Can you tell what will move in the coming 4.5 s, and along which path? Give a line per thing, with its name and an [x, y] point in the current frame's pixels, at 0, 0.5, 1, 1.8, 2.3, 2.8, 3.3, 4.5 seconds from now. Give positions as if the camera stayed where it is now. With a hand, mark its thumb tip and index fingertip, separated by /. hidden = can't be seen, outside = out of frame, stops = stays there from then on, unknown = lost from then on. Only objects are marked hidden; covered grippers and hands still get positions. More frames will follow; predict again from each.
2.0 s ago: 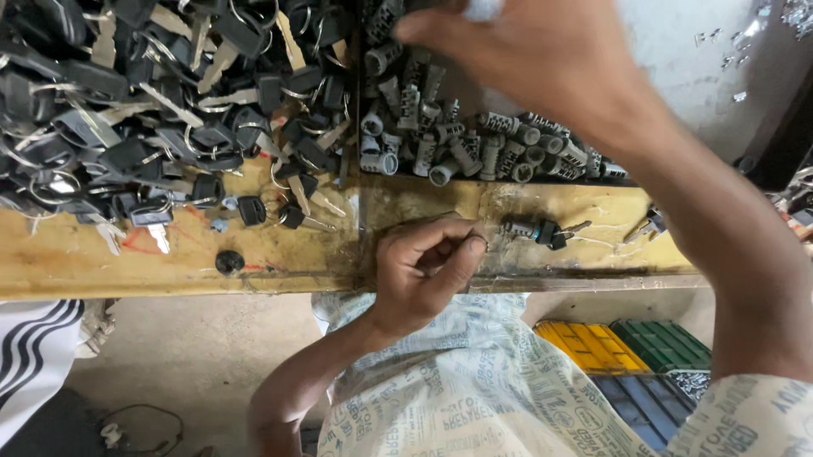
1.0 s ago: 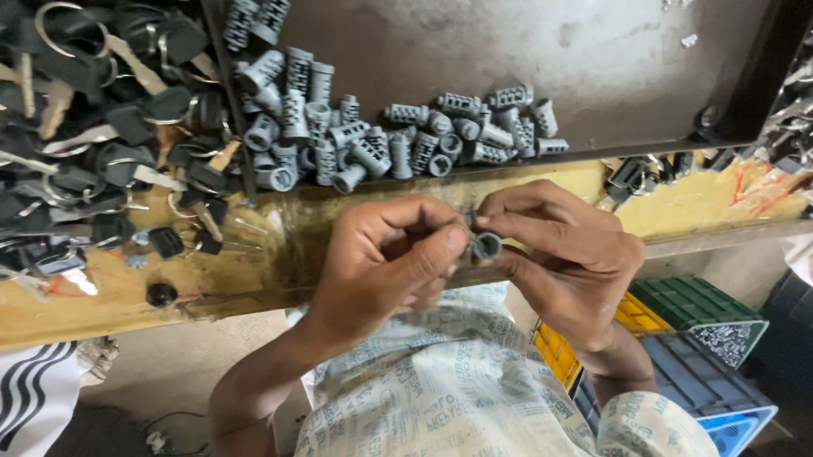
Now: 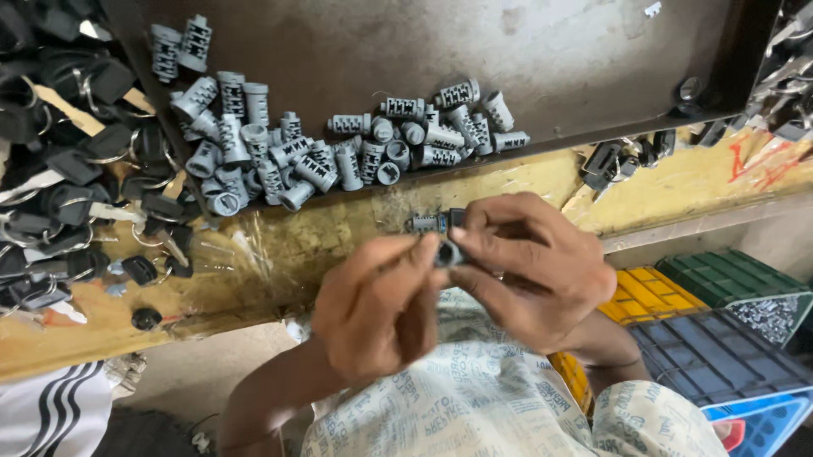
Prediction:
grey lock cylinder: [446, 253] [415, 255] [408, 246] [440, 256] [468, 288] [455, 309] [404, 259] [401, 281]
blue lock cap: hidden hidden [608, 72] [601, 58] [477, 287] [474, 308] [412, 259] [407, 281]
black keys with blue-capped lock cylinder: [441, 222] [441, 222] [441, 222] [441, 222] [441, 222] [441, 222] [444, 225] [412, 243]
left hand: [446, 239]/[445, 228] [411, 251]/[411, 238] [408, 245]/[406, 235] [440, 253]/[439, 241] [468, 286]/[466, 278] [506, 335]/[508, 312] [410, 264]/[417, 250] [387, 271]/[398, 249]
right hand: [456, 262]/[466, 228] [694, 114]/[704, 98] [616, 95]/[616, 87] [615, 77]/[618, 59] [481, 292]/[491, 269] [484, 312]/[497, 305] [467, 226]/[452, 201] [442, 275]/[437, 258]

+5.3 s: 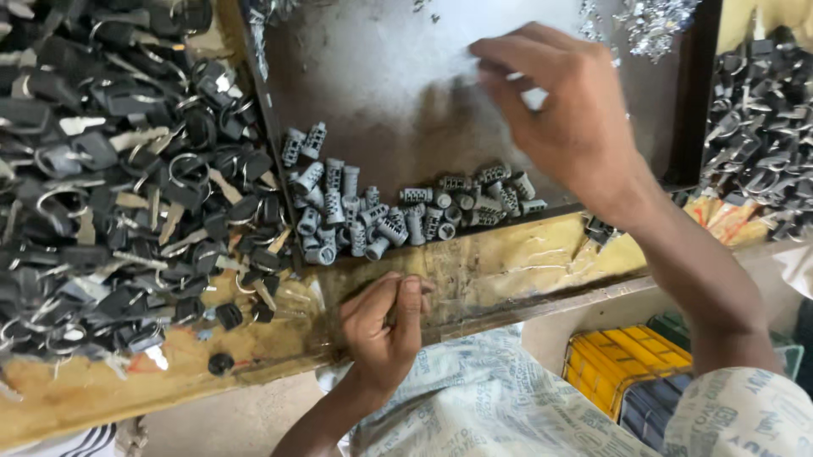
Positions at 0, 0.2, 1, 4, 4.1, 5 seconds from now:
left hand: [414, 279]/[426, 292] [419, 276]/[431, 292] [459, 275]/[468, 278] [444, 285]/[442, 284] [445, 283]/[444, 282] [475, 275]/[472, 277]
right hand: [499, 71]/[486, 46] [574, 68]/[570, 35] [537, 181]/[544, 178] unknown

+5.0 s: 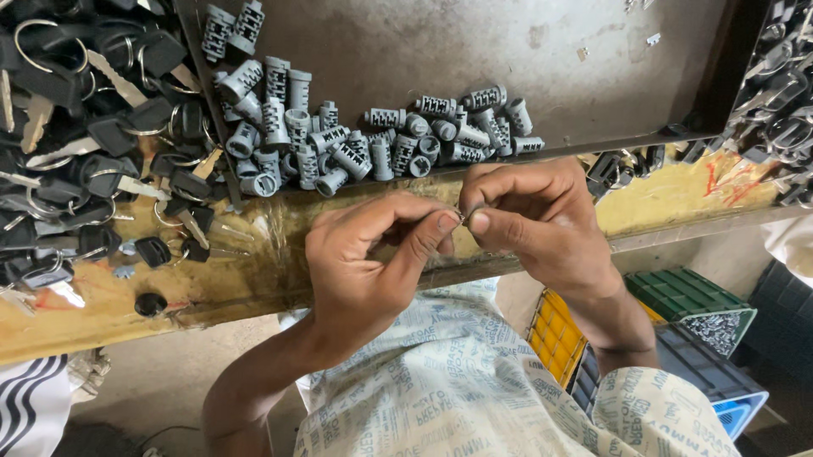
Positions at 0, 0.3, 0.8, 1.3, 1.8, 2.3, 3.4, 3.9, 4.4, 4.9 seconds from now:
grey lock cylinder: [484, 98] [484, 98] [484, 98] [484, 98] [484, 98] [484, 98] [484, 98] [465, 94] [511, 214] [493, 226]
left hand: [450, 217]/[446, 219] [450, 216]/[444, 217] [434, 220]/[438, 216] [439, 222]/[441, 218] [429, 235]/[447, 235] [438, 250]/[451, 244] [439, 222]/[448, 218] [446, 223]/[449, 222] [449, 225]/[469, 227] [460, 224]/[467, 238]
right hand: [477, 220]/[469, 216] [465, 218]/[463, 209] [405, 10]/outside unknown

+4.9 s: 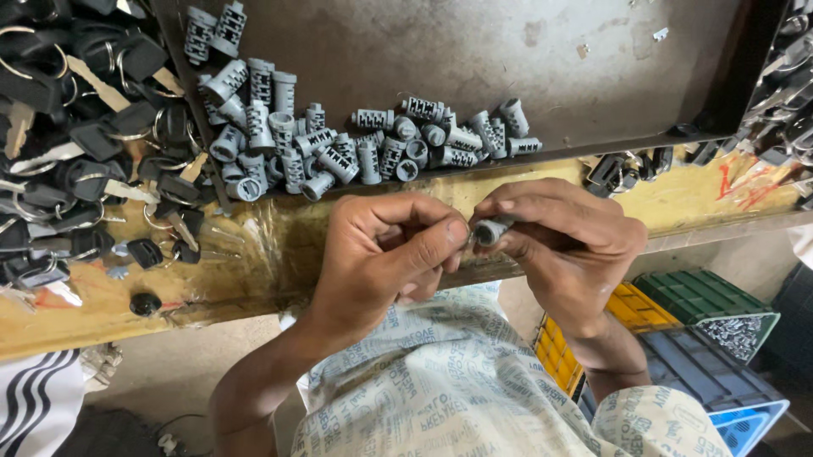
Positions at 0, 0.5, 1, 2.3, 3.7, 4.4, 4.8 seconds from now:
grey lock cylinder: [490, 230] [479, 231] [478, 244] [471, 237] [440, 230] [429, 225] [475, 246]
blue lock cap: hidden hidden hidden hidden [640, 71] [616, 92] [515, 231]
left hand: [453, 229]/[462, 243] [453, 229]/[457, 230] [456, 232]/[462, 233] [452, 237]/[448, 239] [439, 229]/[439, 217] [420, 221]/[428, 210] [465, 245]/[468, 236]
right hand: [496, 231]/[503, 202] [482, 231]/[486, 206] [484, 245]/[487, 218] [478, 247]/[483, 217] [651, 85]/[665, 89] [629, 120]/[660, 85] [546, 218]/[550, 205]

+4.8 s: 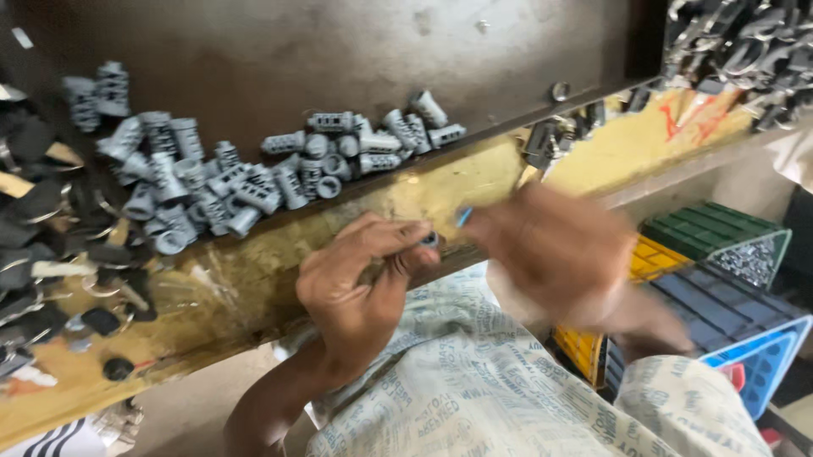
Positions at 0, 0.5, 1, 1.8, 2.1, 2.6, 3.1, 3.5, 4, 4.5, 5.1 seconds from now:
grey lock cylinder: [428, 240] [430, 296] [423, 251] [379, 238] [377, 252] [386, 271] [386, 239] [387, 215] stops
blue lock cap: [464, 217] [443, 233] [425, 248] [386, 236] [381, 250] [391, 270] [398, 236] [404, 210] stops
pair of black-headed keys on a ring: [537, 150] [537, 150] [537, 150] [460, 233] [404, 258] [421, 258] [422, 211] [432, 204] [426, 206] [416, 206] [416, 206]
pair of black-headed keys on a ring: hidden hidden hidden hidden [531, 204] [531, 204] [526, 202] [618, 114] hidden hidden hidden
left hand: [419, 241]/[417, 233] [430, 286]/[434, 254] [429, 248]/[434, 237] [391, 248]/[400, 220] [377, 253]/[393, 234] [389, 272]/[385, 248] [421, 230]/[423, 208] [379, 235]/[406, 215] [401, 221]/[400, 202] [379, 223]/[383, 219] [396, 222]/[390, 218]
right hand: [489, 198]/[488, 184] [425, 306]/[449, 268] [510, 204]/[539, 161] [463, 210]/[464, 205] [423, 244]/[434, 263] [424, 249]/[431, 249] [514, 211]/[516, 187] [591, 63]/[591, 53] [489, 62]/[493, 60] [435, 93]/[432, 95] outside

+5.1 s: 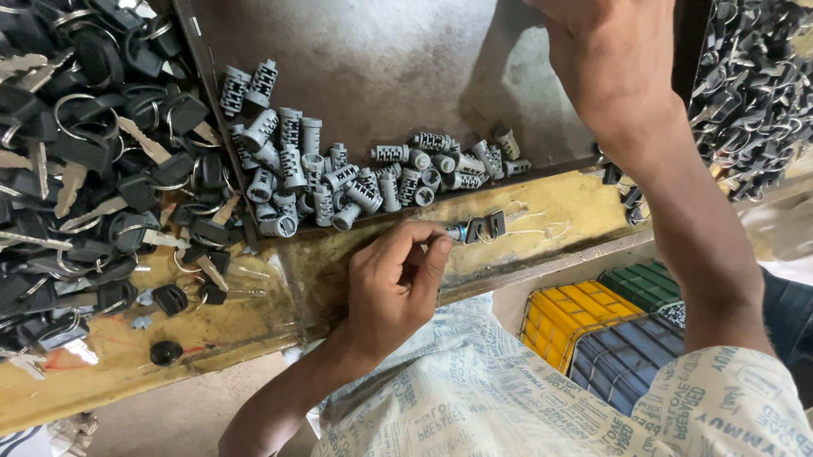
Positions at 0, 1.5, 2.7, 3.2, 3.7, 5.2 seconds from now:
left hand: [447, 241]/[441, 237] [470, 252]/[468, 253] [441, 253]/[435, 239] [419, 242]/[425, 238] [428, 245]/[432, 241] [449, 270]/[458, 256]
right hand: [571, 15]/[555, 24] [486, 255]/[479, 249] [457, 236]/[464, 231] unknown

